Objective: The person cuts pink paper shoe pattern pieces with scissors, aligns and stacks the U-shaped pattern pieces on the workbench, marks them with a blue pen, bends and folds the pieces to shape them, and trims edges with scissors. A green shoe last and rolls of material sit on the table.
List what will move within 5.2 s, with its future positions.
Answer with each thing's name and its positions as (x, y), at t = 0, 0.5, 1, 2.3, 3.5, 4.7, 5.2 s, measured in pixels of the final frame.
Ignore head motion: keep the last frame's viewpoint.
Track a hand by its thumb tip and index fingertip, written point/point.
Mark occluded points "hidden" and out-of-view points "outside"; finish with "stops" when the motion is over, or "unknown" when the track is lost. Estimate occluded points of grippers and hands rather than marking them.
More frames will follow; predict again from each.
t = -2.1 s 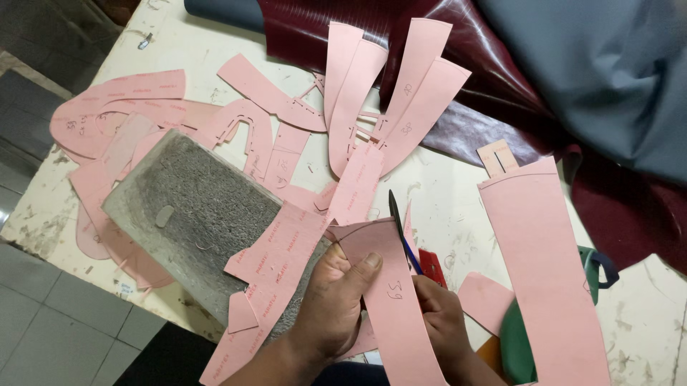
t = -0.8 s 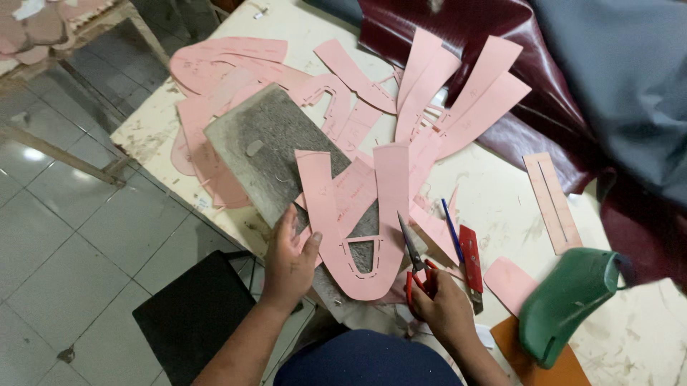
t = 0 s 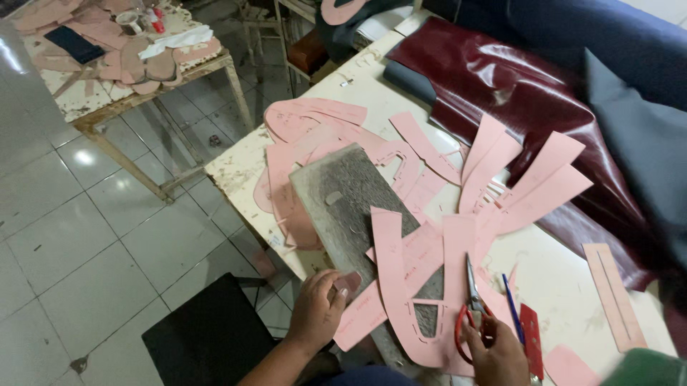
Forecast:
pink U-shaped pattern with crossbar and dashed slots: (419, 322) (419, 322) (419, 322) (419, 322) (421, 305) (436, 274) (436, 272)
pink U-shaped pattern marked 39 CK 23: (295, 116) (293, 119) (307, 122) (397, 307) (413, 326) (429, 291) (429, 291)
red-handled scissors: (474, 306) (476, 311) (474, 311) (550, 346) stops
left hand: (342, 292)/(338, 273) (283, 137)/(271, 124) (302, 123)/(275, 91) (385, 322)/(388, 331) (406, 278)/(410, 263) (409, 219)/(437, 236) (409, 218)/(435, 233)
right hand: (465, 323)/(482, 320) (454, 318)/(465, 319) (456, 323)/(470, 313) (477, 346)/(477, 347) (457, 349)/(456, 340) (474, 318)/(468, 308) (470, 319)/(466, 306)

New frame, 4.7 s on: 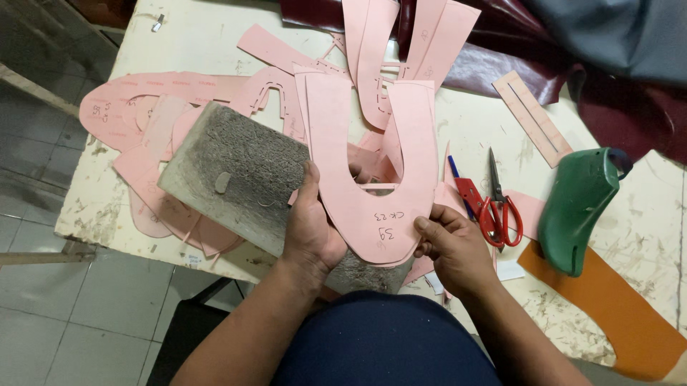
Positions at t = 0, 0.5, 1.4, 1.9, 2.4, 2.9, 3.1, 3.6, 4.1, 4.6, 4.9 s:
pink U-shaped pattern with crossbar and dashed slots: (376, 188) (375, 186) (383, 218) (385, 233) (387, 234) (398, 218) (394, 222) (395, 243) (396, 249) (397, 252) (396, 234)
pink U-shaped pattern marked 39 CK 23: (376, 209) (375, 210) (383, 239) (384, 252) (381, 251) (386, 226) (391, 222) (396, 222) (395, 227) (397, 232) (396, 205)
left hand: (306, 162)/(346, 163) (304, 161)/(342, 161) (336, 196)/(354, 188) (334, 183)/(341, 176) (331, 172)/(341, 177) (345, 123)/(355, 125) (358, 112)/(366, 110) (357, 117)/(365, 117) (357, 122)/(365, 127) (350, 123)/(361, 128) (334, 114)/(343, 117)
right hand: (421, 220)/(413, 211) (418, 224)/(411, 212) (452, 210)/(435, 206) (450, 225)/(437, 218) (449, 219)/(437, 216) (460, 193)/(450, 192) (459, 195)/(448, 195) (459, 215)/(450, 209) (456, 218)/(447, 215) (461, 215)/(450, 218) (474, 212)/(456, 220)

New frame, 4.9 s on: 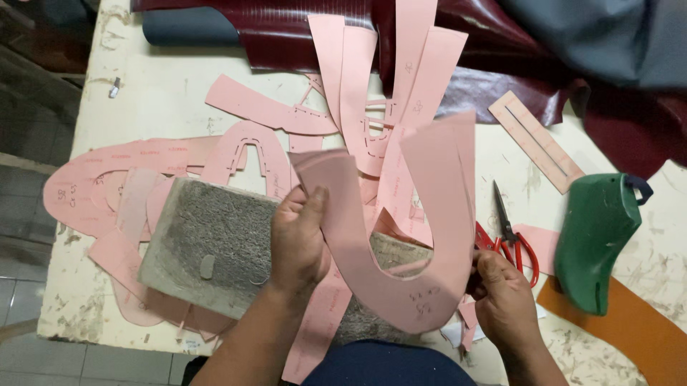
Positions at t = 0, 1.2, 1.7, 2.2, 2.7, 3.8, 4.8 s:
pink U-shaped pattern with crossbar and dashed slots: (401, 268) (384, 230) (398, 239) (394, 238) (386, 261) (392, 271) (394, 271)
pink U-shaped pattern marked 39 CK 23: (399, 287) (385, 253) (399, 262) (394, 260) (385, 284) (389, 289) (390, 292)
left hand: (318, 190)/(329, 189) (280, 173)/(285, 174) (303, 189)/(312, 188) (329, 198)/(341, 188) (350, 220)/(359, 217) (347, 281)/(350, 233) (331, 259)/(343, 225)
right hand: (484, 260)/(465, 268) (442, 277)/(436, 257) (448, 279)/(443, 266) (432, 290)/(426, 272) (439, 272)/(435, 262) (436, 284)/(439, 286) (435, 289)/(440, 287)

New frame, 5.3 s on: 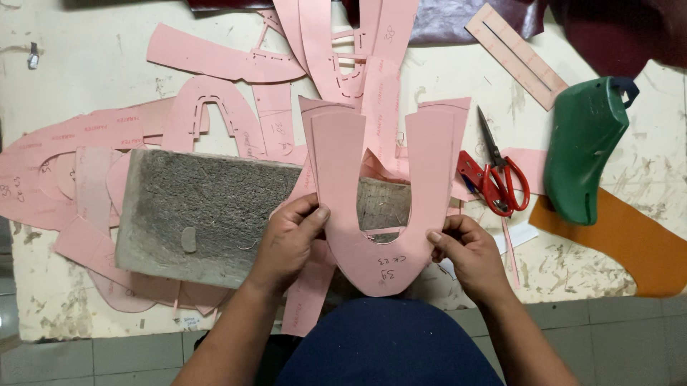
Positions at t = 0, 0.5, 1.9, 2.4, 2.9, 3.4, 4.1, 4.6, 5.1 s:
pink U-shaped pattern with crossbar and dashed slots: (382, 231) (351, 233) (376, 224) stops
pink U-shaped pattern marked 39 CK 23: (382, 253) (434, 233) (376, 245) stops
left hand: (325, 210)/(337, 200) (312, 200)/(329, 190) (325, 234)/(322, 196) (321, 236)/(322, 196) (321, 238)/(319, 194) (322, 236)/(321, 196) (329, 235)/(321, 197) stops
right hand: (434, 233)/(435, 230) (491, 215)/(485, 209) (425, 236)/(432, 219) (423, 235)/(432, 219) (430, 234)/(433, 216) (427, 237)/(433, 215) (432, 218)/(439, 202) (433, 190)/(437, 187) (434, 189)/(436, 186)

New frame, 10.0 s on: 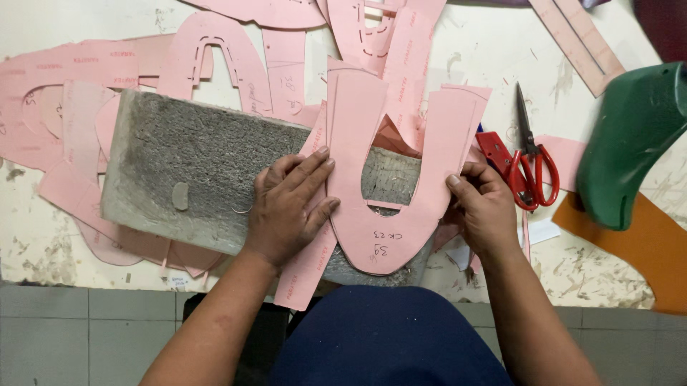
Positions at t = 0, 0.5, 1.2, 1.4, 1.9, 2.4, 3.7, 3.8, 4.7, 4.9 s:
blue pen: (480, 130) (480, 130) (480, 130) (480, 130) (480, 130) (480, 130) (498, 131) (497, 133) (468, 64) (450, 67)
red utility knife: (496, 154) (496, 154) (496, 154) (496, 154) (496, 154) (496, 154) (513, 132) stops
left hand: (338, 203)/(329, 164) (336, 203)/(330, 163) (331, 165)/(313, 125) (342, 117)/(308, 79) (353, 103)/(354, 103) (350, 105)/(354, 104) stops
right hand: (455, 177)/(455, 171) (451, 177)/(450, 171) (450, 187)/(450, 183) (450, 191)/(451, 186) (451, 194)/(451, 187) (452, 194)/(452, 187) (488, 164)/(499, 149) (488, 161)/(498, 148) (442, 102)/(437, 88) (416, 103)/(423, 90)

